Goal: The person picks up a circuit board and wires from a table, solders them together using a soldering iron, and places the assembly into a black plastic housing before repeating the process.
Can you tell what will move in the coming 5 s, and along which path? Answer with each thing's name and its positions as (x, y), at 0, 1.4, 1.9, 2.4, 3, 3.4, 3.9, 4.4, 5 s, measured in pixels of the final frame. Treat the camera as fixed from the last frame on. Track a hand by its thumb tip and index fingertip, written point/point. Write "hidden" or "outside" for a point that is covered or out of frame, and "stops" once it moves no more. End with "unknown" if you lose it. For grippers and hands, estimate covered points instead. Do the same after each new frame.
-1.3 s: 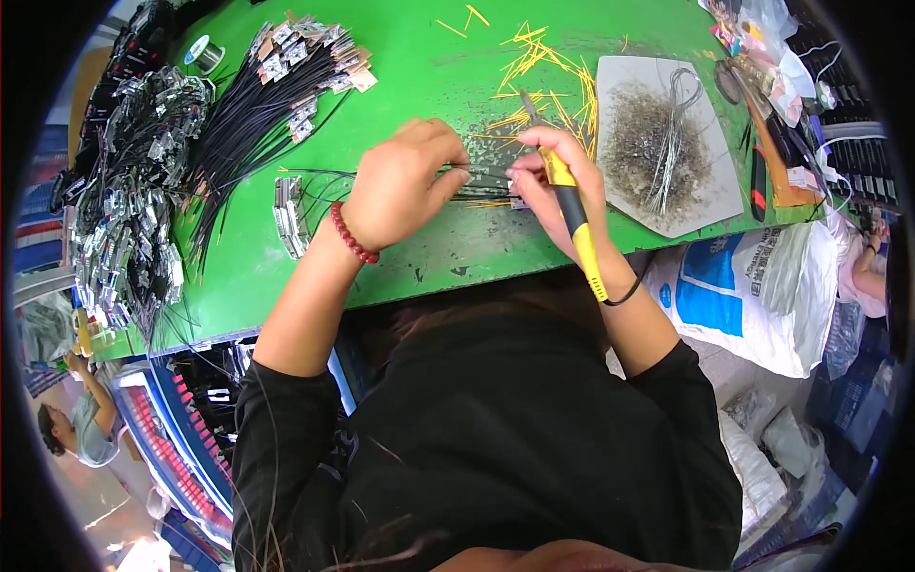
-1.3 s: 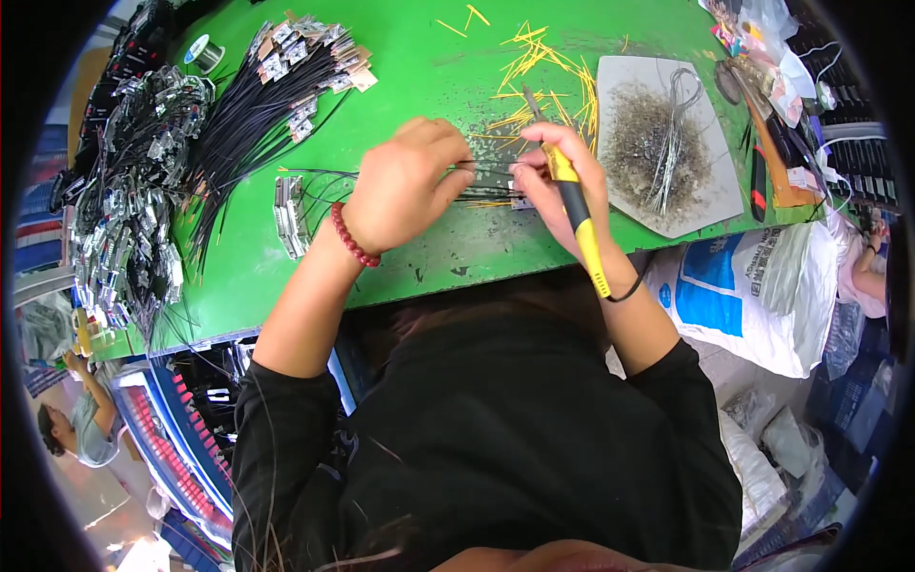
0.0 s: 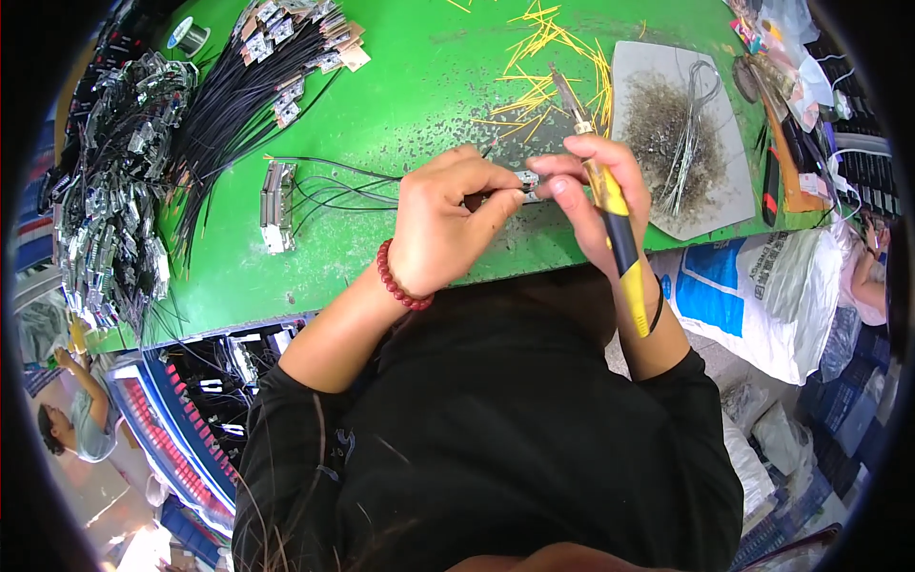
yellow and black soldering iron: (612, 212) (721, 292) (723, 291) (720, 284) (631, 259) (625, 256) (632, 254) (629, 250) (638, 245)
right hand: (555, 177)/(563, 143) (701, 258)/(710, 251) (699, 254)/(709, 253) (700, 253)/(709, 248) (593, 239)/(609, 230) (590, 244)/(606, 230) (598, 241)/(614, 230) (591, 235)/(608, 225) (608, 236)/(624, 221)

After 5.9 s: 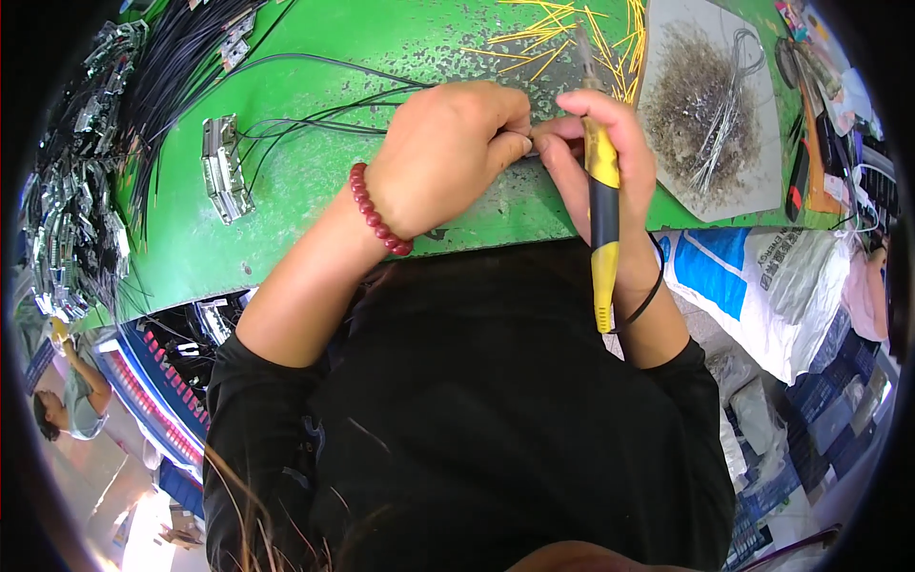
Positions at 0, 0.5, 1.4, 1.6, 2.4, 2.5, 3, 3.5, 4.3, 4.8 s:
yellow and black soldering iron: (602, 174) (602, 177) (663, 221) (657, 228) (655, 226) (656, 226) (657, 224) (656, 215) (664, 210) (629, 222)
small white circuit board: hidden hidden (528, 136) (528, 138) (527, 138) (527, 138) (527, 137) (530, 144) (531, 136) (529, 166)
left hand: (514, 141)/(506, 126) (510, 145)/(504, 134) (511, 139)/(494, 142) (509, 141)/(493, 141) (508, 140)/(493, 143) (507, 139)/(492, 143) (508, 138)/(497, 134) (507, 131)/(490, 131) (511, 128)/(489, 125) (511, 162)/(497, 152)
right hand: (546, 134)/(565, 95) (544, 141)/(560, 101) (641, 200)/(632, 160) (619, 207)/(639, 190) (615, 205)/(636, 191) (617, 202)/(634, 192) (621, 199)/(634, 187) (613, 192)/(630, 179) (625, 185)/(645, 171) (587, 181)/(588, 155)

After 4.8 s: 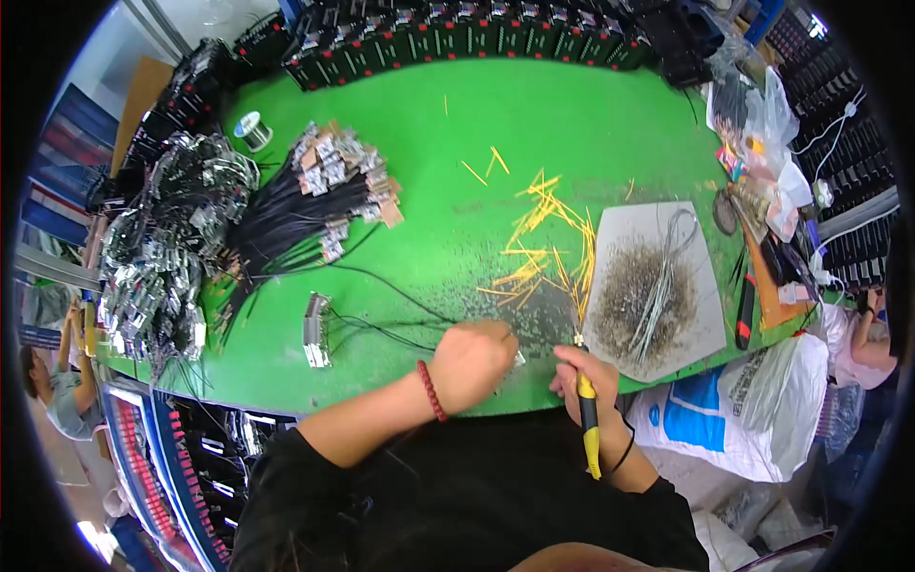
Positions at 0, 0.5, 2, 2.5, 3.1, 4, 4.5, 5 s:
yellow and black soldering iron: (585, 389) (597, 383) (617, 403) (638, 327) (616, 363) (567, 250) (571, 376) (582, 391)
black plastic housing: hidden hidden (340, 14) (517, 354) (520, 376) (481, 270) (470, 288) (470, 288)
left hand: (508, 356)/(499, 350) (330, 84)/(319, 79) (273, 116)/(273, 114) (388, 437)/(390, 440) (463, 362)/(494, 315) (512, 346)/(514, 341) (518, 356)/(512, 348) (516, 353)/(509, 352)
right hand: (557, 366)/(556, 349) (576, 359)/(575, 349) (606, 358)/(610, 347) (597, 313)/(613, 275) (585, 343)/(590, 323) (552, 227)/(539, 209) (533, 354)/(558, 334) (544, 360)/(562, 349)

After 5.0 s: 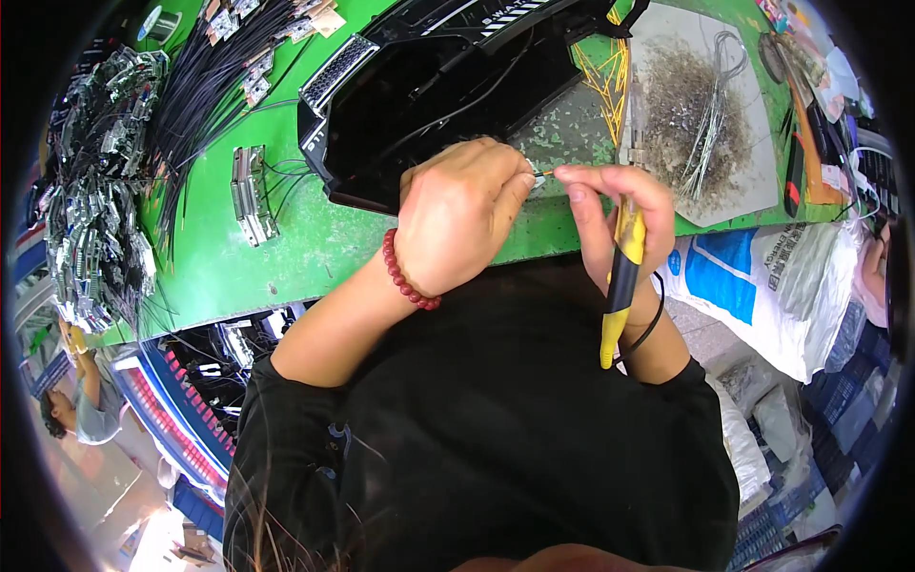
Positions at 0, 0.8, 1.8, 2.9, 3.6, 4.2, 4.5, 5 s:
yellow and black soldering iron: (629, 237) (627, 239) (628, 230) (616, 200) (582, 194) (600, 219) (696, 249) (749, 279)
left hand: (525, 178)/(515, 178) (530, 181)/(516, 181) (530, 182)/(518, 179) (524, 188)/(517, 184) (508, 186)/(509, 182) (525, 185)/(526, 182) (525, 180)/(523, 179) (520, 176)/(519, 175)
right hand: (568, 188)/(598, 171) (573, 191)/(599, 176) (574, 191)/(604, 161) (550, 180)/(571, 138) (551, 188)/(544, 153) (562, 200)/(569, 162) (698, 248)/(686, 174) (734, 250)/(744, 242)

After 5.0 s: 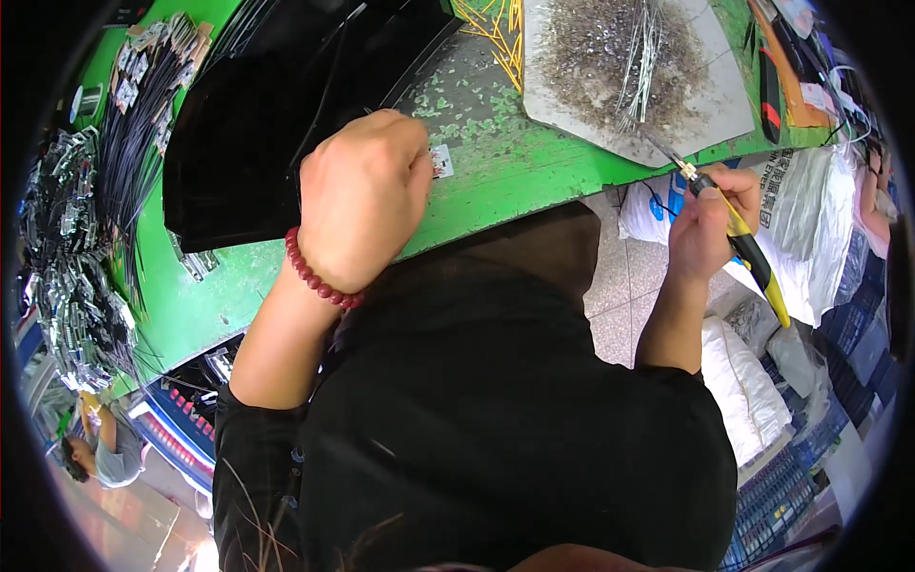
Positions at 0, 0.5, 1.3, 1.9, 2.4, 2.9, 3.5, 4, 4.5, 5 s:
yellow and black soldering iron: (729, 223) (726, 214) (726, 232) (616, 200) (596, 193) (599, 195) (597, 195) (592, 198) (601, 198) (601, 200)
right hand: (705, 189)/(717, 177) (699, 174)/(709, 170) (708, 195)/(715, 194) (574, 181)/(592, 166) (546, 177)/(566, 162) (556, 179)/(575, 163) (551, 179)/(573, 162) (543, 180)/(564, 164) (558, 181)/(578, 166) (549, 176)/(574, 154)

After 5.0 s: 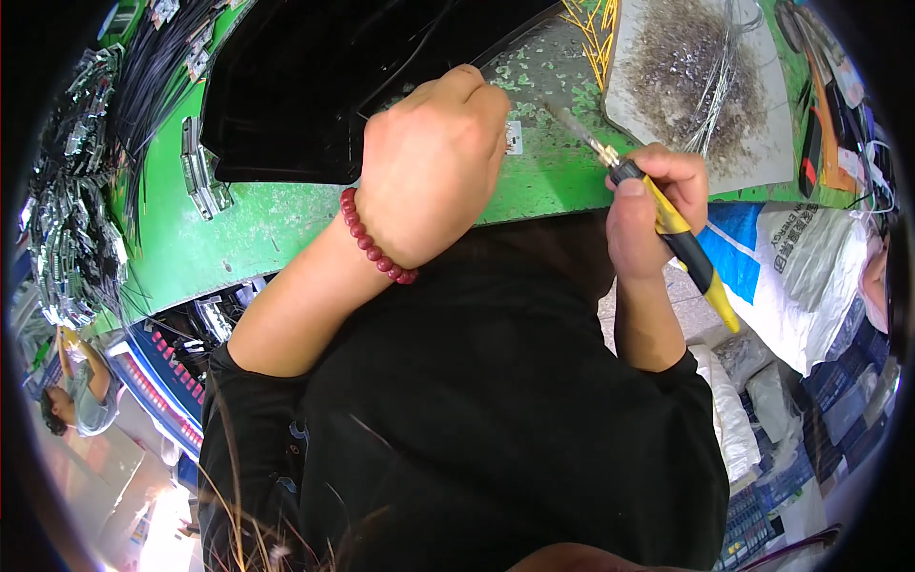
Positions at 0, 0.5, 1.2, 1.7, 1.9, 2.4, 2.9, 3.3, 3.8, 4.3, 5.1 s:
yellow and black soldering iron: (661, 214) (614, 195) (603, 186) (574, 188) (597, 187) (575, 189) (617, 189) (659, 209) (655, 228) (640, 224) (628, 217)
right hand: (617, 180)/(643, 165) (551, 147)/(557, 115) (551, 132)/(552, 107) (534, 138)/(532, 114) (546, 135)/(548, 109) (529, 145)/(527, 115) (559, 137)/(569, 103) (616, 182)/(629, 115) (607, 198)/(634, 180) (584, 197)/(612, 181) (569, 177)/(577, 140)

